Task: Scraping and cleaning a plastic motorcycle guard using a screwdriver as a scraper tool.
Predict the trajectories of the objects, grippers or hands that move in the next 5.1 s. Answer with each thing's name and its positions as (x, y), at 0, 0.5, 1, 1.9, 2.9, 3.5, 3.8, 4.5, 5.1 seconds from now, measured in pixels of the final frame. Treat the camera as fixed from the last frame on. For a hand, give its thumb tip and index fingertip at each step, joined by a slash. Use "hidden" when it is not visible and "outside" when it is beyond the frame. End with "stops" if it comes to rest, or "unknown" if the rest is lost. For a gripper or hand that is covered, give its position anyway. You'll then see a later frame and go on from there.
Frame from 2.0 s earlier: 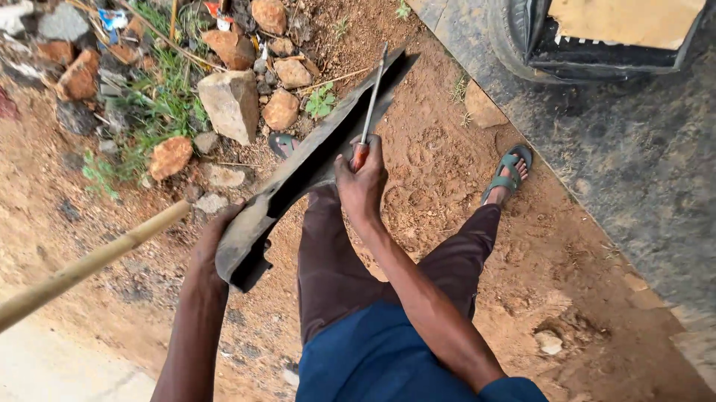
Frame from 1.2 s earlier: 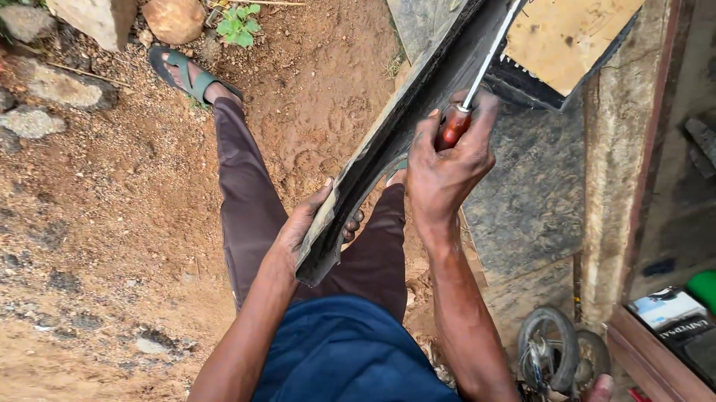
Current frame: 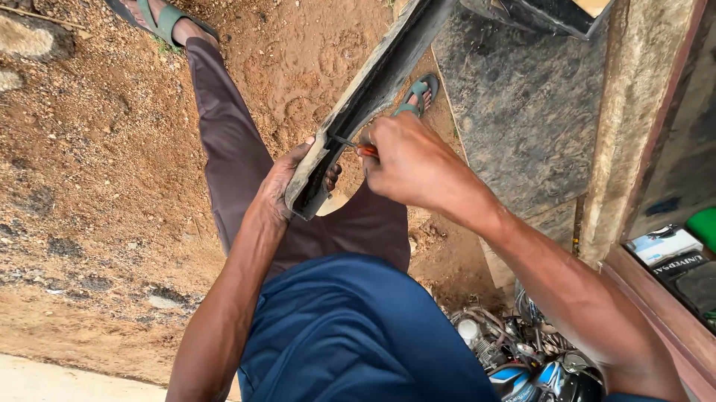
dusty black plastic chain guard: (378, 84) (378, 96) (377, 77) (336, 98) (446, 87) (485, 72) outside outside outside
red-handled screwdriver: (360, 147) (354, 165) (377, 127) (402, 184) (433, 150) (535, 121) (590, 106) (361, 86) (386, 141)
left hand: (308, 142)/(330, 148) (302, 149)/(320, 158) (300, 132)/(322, 142) (287, 155)/(325, 159) (325, 161)/(352, 178) (320, 134)/(323, 136) (240, 66)/(189, 23) (136, 68)/(121, 39) (188, 95)/(179, 65)
right hand: (378, 155)/(383, 157) (373, 158)/(371, 161) (389, 136)/(389, 133) (419, 201)/(414, 181) (452, 160)/(436, 146) (515, 121)/(512, 117) (557, 130)/(563, 120) (398, 115)/(403, 99) (424, 173)/(421, 132)

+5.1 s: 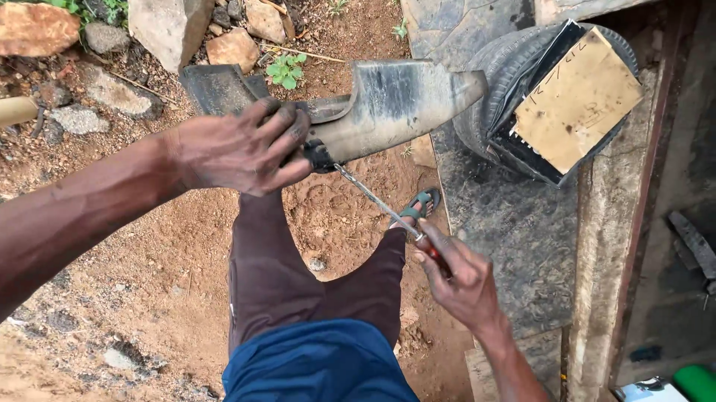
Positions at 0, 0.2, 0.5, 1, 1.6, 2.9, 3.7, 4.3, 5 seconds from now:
dusty black plastic chain guard: (352, 121) (357, 132) (350, 132) (359, 150) (402, 204) (332, 148) (359, 107) (415, 121) (385, 130)
red-handled screwdriver: (403, 223) (438, 208) (445, 200) (435, 192) (413, 252) (394, 207) (576, 170) (525, 253) (401, 179)
left hand: (284, 164)/(288, 146) (288, 175)/(295, 155) (284, 178)/(285, 159) (301, 182)/(300, 166) (327, 208)/(345, 197) (339, 184)/(350, 161) (353, 87)/(340, 81) (319, 97)/(340, 110) (288, 118)/(321, 128)
right hand: (427, 253)/(430, 222) (463, 231)/(452, 196) (480, 237)/(459, 191) (469, 210)/(449, 184) (445, 262)/(415, 261) (409, 211)/(414, 210) (573, 194)/(570, 196) (520, 289)/(527, 268) (403, 192)/(394, 184)

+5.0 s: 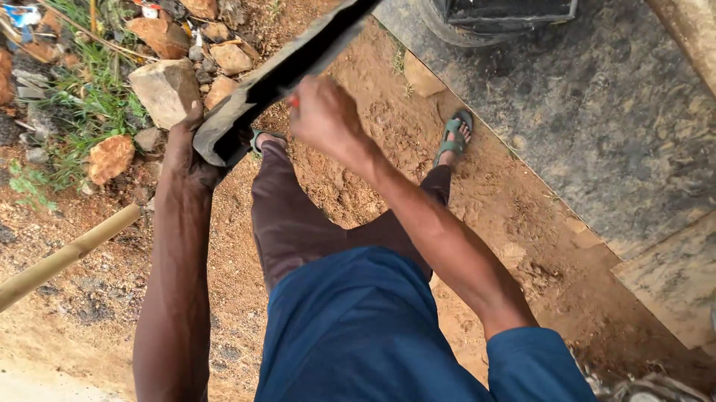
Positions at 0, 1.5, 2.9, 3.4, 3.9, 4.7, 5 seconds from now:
dusty black plastic chain guard: (285, 73) outside hidden hidden (689, 146) outside outside
red-handled screwdriver: (293, 100) outside outside outside outside outside outside
left hand: (195, 107)/(231, 101) outside unknown
right hand: (300, 110)/(293, 109) outside outside outside unknown

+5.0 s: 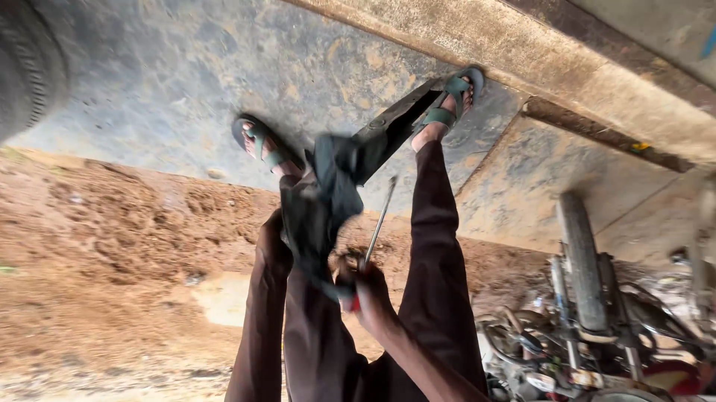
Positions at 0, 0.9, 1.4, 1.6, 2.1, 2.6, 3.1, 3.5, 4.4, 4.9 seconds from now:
dusty black plastic chain guard: (380, 140) (371, 132) (355, 154) (359, 148) (358, 153) (356, 153) (351, 155) stops
red-handled screwdriver: (371, 246) (357, 233) (350, 227) (350, 202) (355, 201) (349, 234) (323, 215) (314, 235) (333, 202) (312, 227)
dark blue-green rag: (324, 207) (318, 225) (314, 235) (310, 214) (312, 204) (318, 194) (309, 196) (283, 221) (305, 194) (287, 221)
left hand: (283, 210)/(300, 202) (380, 270)/(396, 272) (268, 220)/(281, 214) (277, 218)/(293, 209) (272, 212)/(292, 212) (270, 210)/(293, 211) (270, 213)/(289, 213) (262, 204)/(283, 203) (276, 203)/(290, 203) (271, 204)/(286, 202)

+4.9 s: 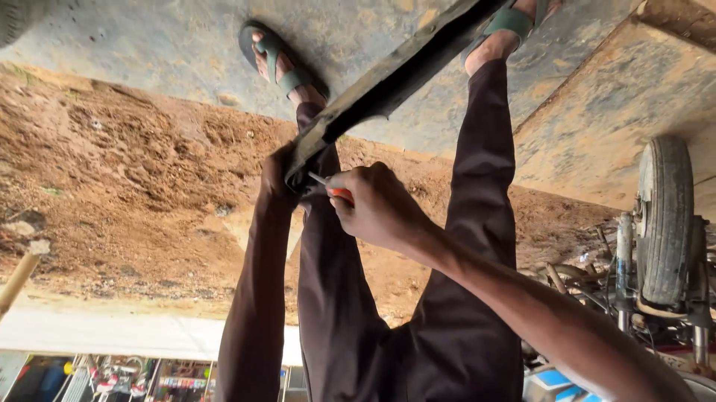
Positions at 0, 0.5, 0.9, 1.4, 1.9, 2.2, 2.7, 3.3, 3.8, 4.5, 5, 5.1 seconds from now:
dusty black plastic chain guard: (386, 84) (382, 75) (388, 78) (390, 75) (393, 74) (396, 80) (399, 78) (393, 89) (393, 80) (391, 77) (385, 88) (390, 79)
red-handled screwdriver: (331, 188) (350, 180) (345, 195) (339, 183) (341, 191) (345, 193) (360, 207) (446, 82) (372, 156) (360, 173) (357, 196) (351, 189)
dark blue-green rag: (300, 179) (295, 169) (301, 176) hidden hidden hidden hidden hidden hidden (319, 169) (344, 131) (348, 122)
left hand: (289, 147)/(308, 145) (281, 133)/(303, 134) (286, 137)/(307, 137) (285, 136)/(304, 136) (288, 142)/(307, 140) (295, 154)/(312, 154) (295, 149)/(313, 144) (294, 149)/(318, 147) (299, 141)/(325, 146) (297, 142)/(317, 144) (289, 143)/(312, 149) (292, 143)/(312, 149)
right hand: (337, 199)/(344, 205) (360, 186)/(351, 178) (356, 209)/(352, 205) (342, 199)/(340, 197) (343, 209)/(339, 192) (353, 192)/(345, 187) (362, 185)/(361, 177) (440, 78)/(438, 80) (376, 162)/(368, 160) (371, 185)/(364, 183) (370, 203)/(361, 199) (354, 203)/(351, 202)

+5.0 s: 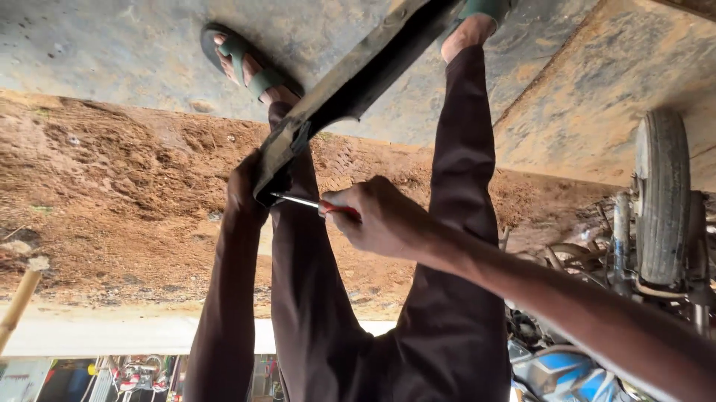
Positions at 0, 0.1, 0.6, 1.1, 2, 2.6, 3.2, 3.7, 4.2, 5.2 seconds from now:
dusty black plastic chain guard: (352, 78) (357, 67) (376, 73) (379, 71) (376, 70) (372, 72) (381, 77) (391, 76) (398, 75) (380, 53)
red-handled screwdriver: (320, 205) (314, 197) (378, 155) (441, 113) (450, 52) (438, 69) (388, 104) hidden hidden (375, 109)
dark blue-green rag: (300, 136) (305, 125) (382, 95) (402, 80) (409, 34) (397, 56) (427, 38) (452, 23) hidden hidden
left hand: (255, 146)/(280, 150) (258, 145)/(281, 149) (280, 161)/(305, 158) (284, 163)/(310, 160) (280, 158)/(308, 157) (282, 159)/(311, 160) (293, 170)/(314, 165) (307, 177)/(323, 171) (310, 180)/(326, 173) (270, 148)/(300, 150)
right hand: (333, 212)/(326, 207) (317, 212)/(316, 211) (367, 123)/(367, 114) (440, 125)/(435, 114) (455, 52)/(454, 52) (442, 66)/(440, 69) (388, 109)/(391, 96) (411, 78)/(413, 80) outside (385, 114)/(375, 107)

